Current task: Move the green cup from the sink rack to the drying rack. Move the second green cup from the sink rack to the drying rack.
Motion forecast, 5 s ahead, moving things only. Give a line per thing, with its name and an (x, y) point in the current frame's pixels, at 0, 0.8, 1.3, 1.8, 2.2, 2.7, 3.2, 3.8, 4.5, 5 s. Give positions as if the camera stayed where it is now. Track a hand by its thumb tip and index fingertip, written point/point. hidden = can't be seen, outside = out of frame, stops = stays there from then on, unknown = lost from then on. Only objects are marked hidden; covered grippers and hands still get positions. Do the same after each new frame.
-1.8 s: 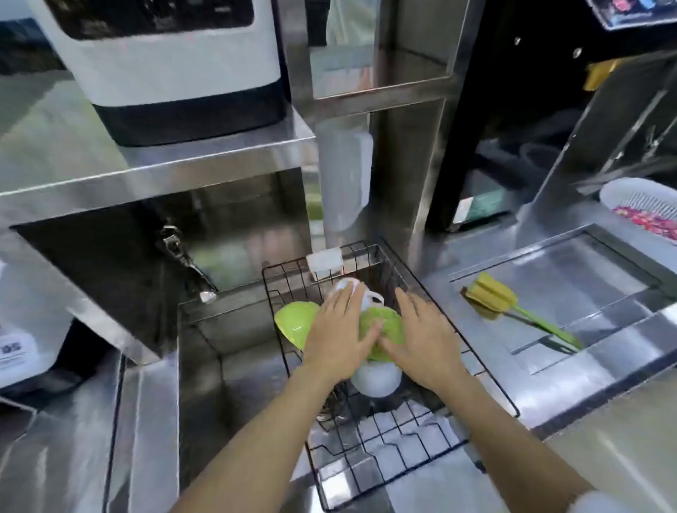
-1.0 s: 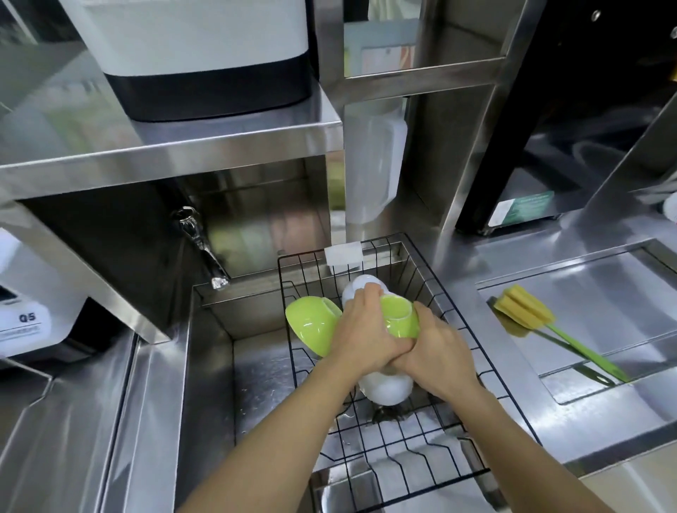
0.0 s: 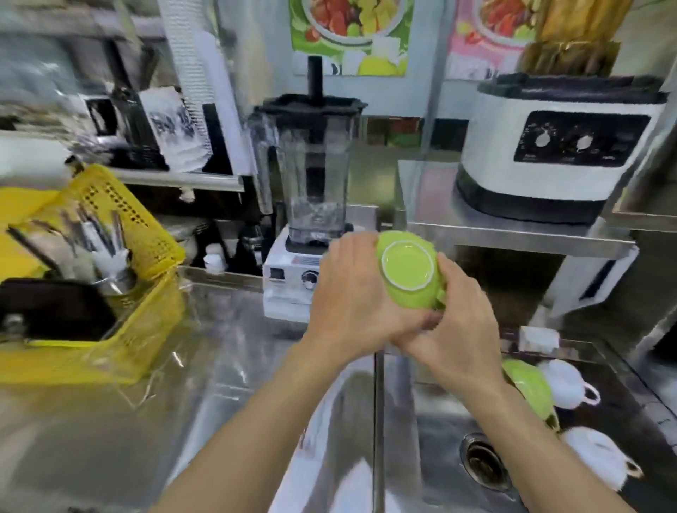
large green cup: (402, 276) (252, 332) (259, 352) (258, 351) (260, 357) stops
large green cup: (526, 389) (526, 389) (526, 389) (526, 389) (526, 389) (526, 389) (535, 389) (554, 362) (437, 264) (106, 290)
left hand: (445, 317)/(398, 248) (257, 351)/(230, 332) (265, 366)/(246, 344) (261, 363)/(236, 295) (386, 335)/(362, 289) (558, 379)/(528, 338) (552, 391)/(523, 366) (570, 370)/(542, 346) (459, 257)/(427, 219) (138, 277)/(148, 241)
right hand: (385, 316)/(434, 260) (207, 374)/(254, 310) (219, 393)/(255, 326) (232, 384)/(270, 309) (370, 350)/(414, 296) (545, 395)/(582, 371) (527, 392)/(540, 395) (535, 390)/(541, 345) (434, 321)/(440, 240) (127, 334)/(173, 271)

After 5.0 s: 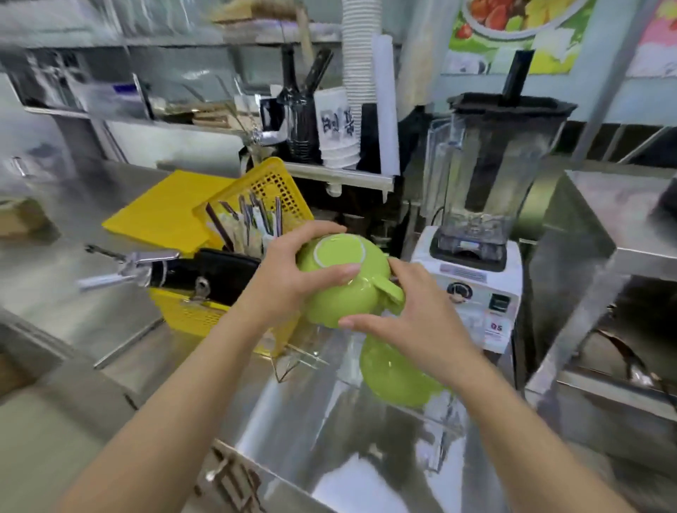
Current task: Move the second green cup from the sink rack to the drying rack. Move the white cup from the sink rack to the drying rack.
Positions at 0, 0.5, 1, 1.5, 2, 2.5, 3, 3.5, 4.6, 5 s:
large green cup: (342, 279) (310, 313) (315, 327) stops
white cup with gold handle: outside outside outside outside outside outside outside outside (464, 268) (434, 262)
left hand: (359, 270)/(353, 234) (321, 306)/(321, 275) (328, 316)/(328, 293) (330, 314)/(331, 285) (539, 294)/(540, 259) outside outside outside (464, 306)/(469, 234) (422, 285)/(423, 239)
right hand: (335, 322)/(364, 266) (300, 344)/(334, 308) (314, 348)/(347, 332) (338, 334)/(354, 314) (505, 309)/(513, 280) outside outside outside (487, 267)/(470, 275) (444, 270)/(435, 247)

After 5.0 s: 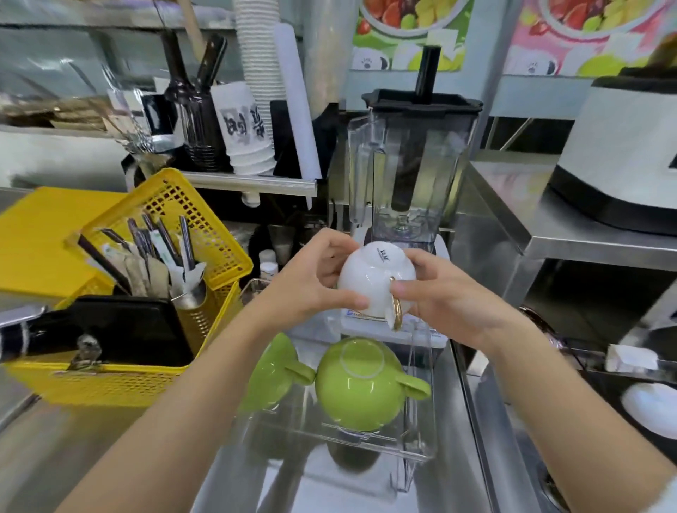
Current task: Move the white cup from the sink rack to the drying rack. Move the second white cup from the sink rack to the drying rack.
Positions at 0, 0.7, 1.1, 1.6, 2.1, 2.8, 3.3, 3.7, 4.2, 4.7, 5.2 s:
white cup with gold handle: (377, 279) (338, 273) (316, 281) (292, 298) (276, 306) stops
plain white cup: (653, 408) (653, 408) (653, 408) (653, 408) (653, 408) (653, 408) (653, 408) (653, 408) (664, 410) (656, 424) outside
left hand: (368, 307)/(361, 254) (352, 307)/(328, 253) (306, 313)/(308, 255) (275, 309)/(300, 265) (249, 296)/(279, 277) (255, 269)/(275, 246) (479, 293)/(482, 262) (664, 359)/(664, 325) (654, 436)/(650, 376) (666, 452)/(634, 401) outside/(673, 358)
right hand: (390, 288)/(374, 261) (330, 266)/(345, 252) (305, 313)/(332, 266) (270, 323)/(306, 285) (266, 316)/(296, 297) (297, 285)/(314, 255) (485, 304)/(489, 264) (669, 358)/(669, 325) outside (662, 451)/(664, 406) outside

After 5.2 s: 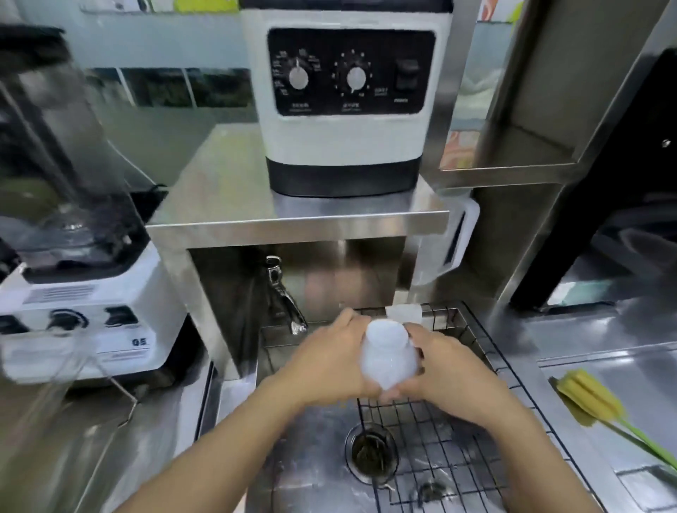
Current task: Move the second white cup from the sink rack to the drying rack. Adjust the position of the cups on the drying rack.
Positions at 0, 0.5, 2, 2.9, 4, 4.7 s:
plain white cup: (387, 354) outside outside outside outside outside
left hand: (389, 395)/(379, 327) outside outside outside outside outside
right hand: (383, 399)/(382, 339) outside outside outside outside outside/(5, 370)

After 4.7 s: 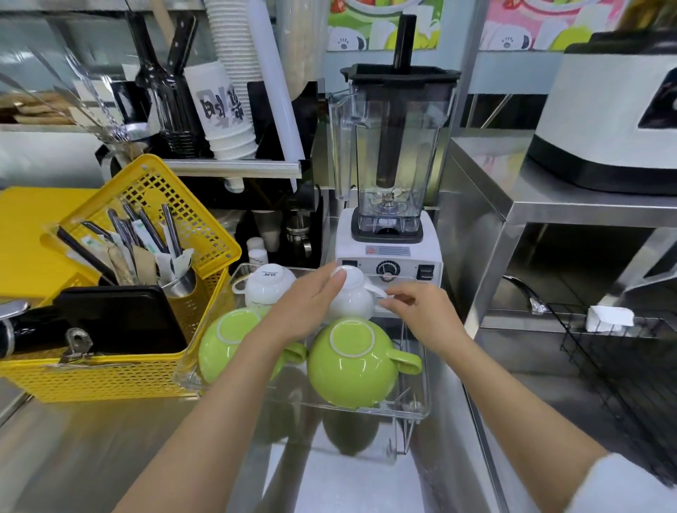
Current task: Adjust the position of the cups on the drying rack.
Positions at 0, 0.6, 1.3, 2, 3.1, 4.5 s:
white cup with gold handle: (270, 288) (270, 288) (270, 288) (270, 288) (270, 288) (258, 249)
left hand: (343, 273)/(357, 279) (342, 274)/(350, 266) (320, 260)/(320, 249) (246, 332)/(249, 295) (225, 298)/(229, 272) (275, 244)/(262, 229)
right hand: (381, 297)/(382, 294) (391, 293)/(389, 301) (392, 291)/(396, 274) (303, 315)/(312, 326) (282, 321)/(302, 320) (252, 281)/(265, 216)

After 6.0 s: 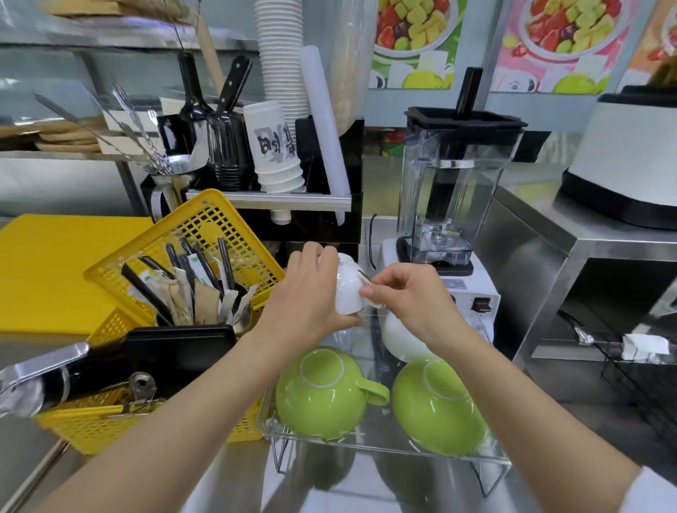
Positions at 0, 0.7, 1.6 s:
white cup with gold handle: (345, 285) (331, 313) (333, 323)
left hand: (364, 320)/(334, 261) (343, 328)/(318, 298) (345, 336)/(320, 309)
right hand: (357, 288)/(369, 293) (356, 312)/(360, 310) (359, 320)/(369, 323)

